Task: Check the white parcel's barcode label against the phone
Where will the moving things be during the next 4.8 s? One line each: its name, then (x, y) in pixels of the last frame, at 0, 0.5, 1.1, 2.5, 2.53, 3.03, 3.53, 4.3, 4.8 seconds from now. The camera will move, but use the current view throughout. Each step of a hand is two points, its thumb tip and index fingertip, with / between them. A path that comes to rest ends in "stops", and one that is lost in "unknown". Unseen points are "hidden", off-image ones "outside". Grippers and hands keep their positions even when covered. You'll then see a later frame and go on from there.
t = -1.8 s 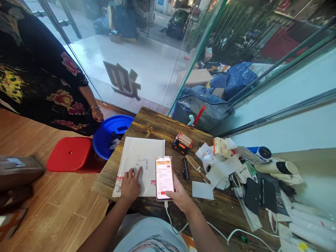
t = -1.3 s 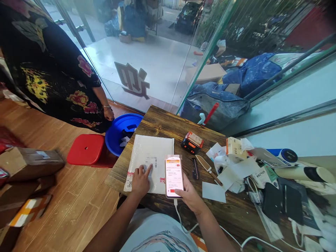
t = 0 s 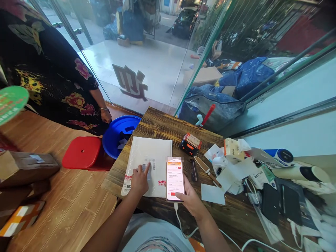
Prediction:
smartphone with white charging cable: (175, 181) (175, 184) (174, 183) (171, 182) (171, 181) (169, 180) (170, 179) (179, 180) (185, 178)
left hand: (142, 180)/(149, 162) (143, 181)/(149, 164) (143, 182)/(148, 164) (145, 181)/(150, 164) (145, 181)/(150, 164) (144, 181)/(150, 165) (144, 179)/(150, 164) (180, 164)/(178, 164) (188, 162)/(187, 162)
right hand: (175, 193)/(175, 170) (175, 193)/(175, 175) (174, 190)/(174, 175) (170, 188)/(170, 174) (170, 187)/(170, 174) (169, 187)/(170, 173) (168, 187)/(170, 170) (189, 180)/(179, 169) (200, 176)/(184, 167)

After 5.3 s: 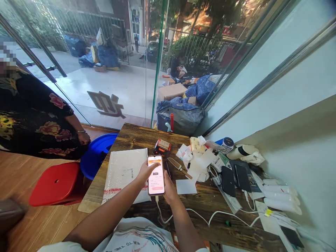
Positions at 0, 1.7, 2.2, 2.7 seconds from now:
left hand: (158, 163)/(156, 162) (158, 162)/(156, 163) (153, 162)/(157, 164) (153, 157)/(158, 161)

